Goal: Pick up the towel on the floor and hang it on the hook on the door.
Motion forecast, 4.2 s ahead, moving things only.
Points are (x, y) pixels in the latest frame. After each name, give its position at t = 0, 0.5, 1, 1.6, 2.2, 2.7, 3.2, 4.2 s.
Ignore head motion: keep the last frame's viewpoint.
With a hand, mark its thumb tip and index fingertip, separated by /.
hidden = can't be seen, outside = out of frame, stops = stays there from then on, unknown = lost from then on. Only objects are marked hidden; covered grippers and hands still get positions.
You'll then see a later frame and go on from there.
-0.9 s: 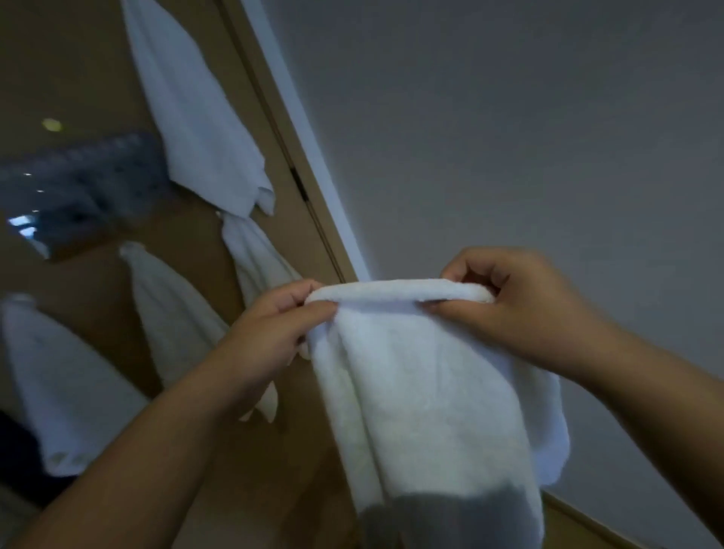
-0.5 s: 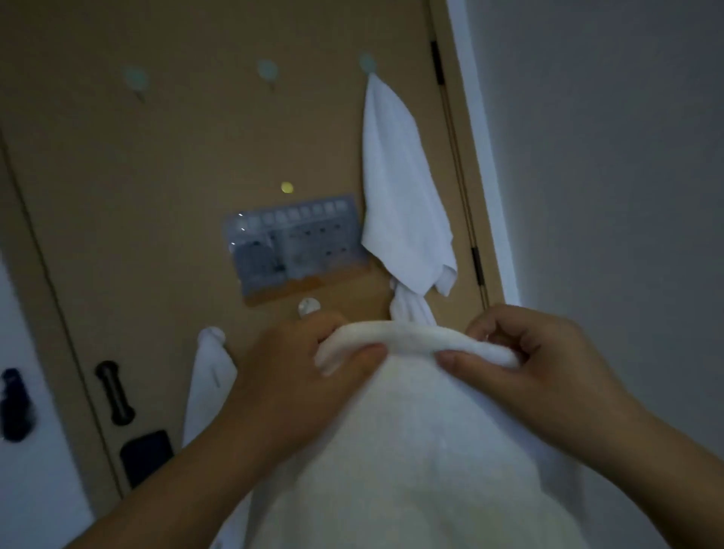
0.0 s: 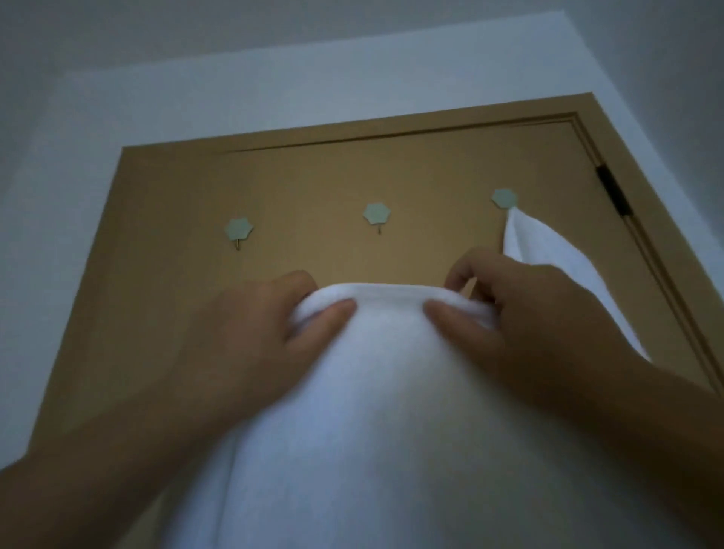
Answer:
white towel: (385, 436) (374, 341) (357, 330) (404, 351) hidden hidden hidden hidden
left hand: (351, 299)/(303, 319) (344, 225)/(347, 223) (338, 225)/(348, 223) (386, 249)/(387, 263) unknown
right hand: (427, 303)/(442, 296) (404, 224)/(401, 220) (391, 226)/(381, 218) (393, 236)/(399, 252) unknown

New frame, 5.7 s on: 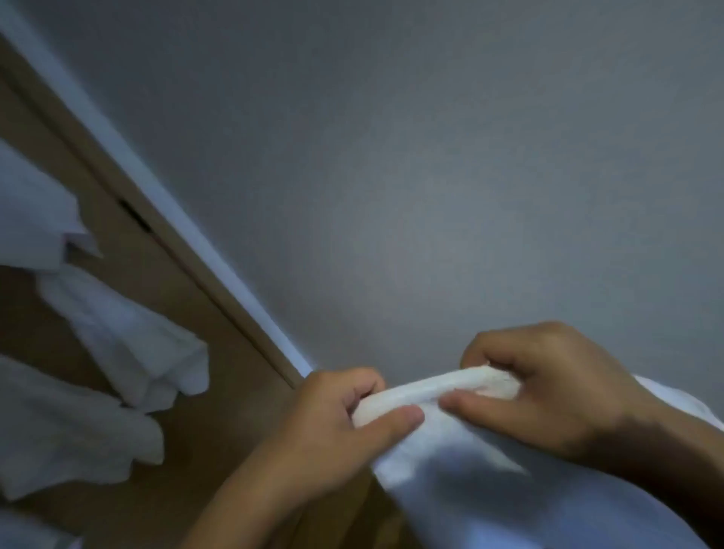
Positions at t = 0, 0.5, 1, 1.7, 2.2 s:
white towel: (520, 487) hidden hidden outside outside

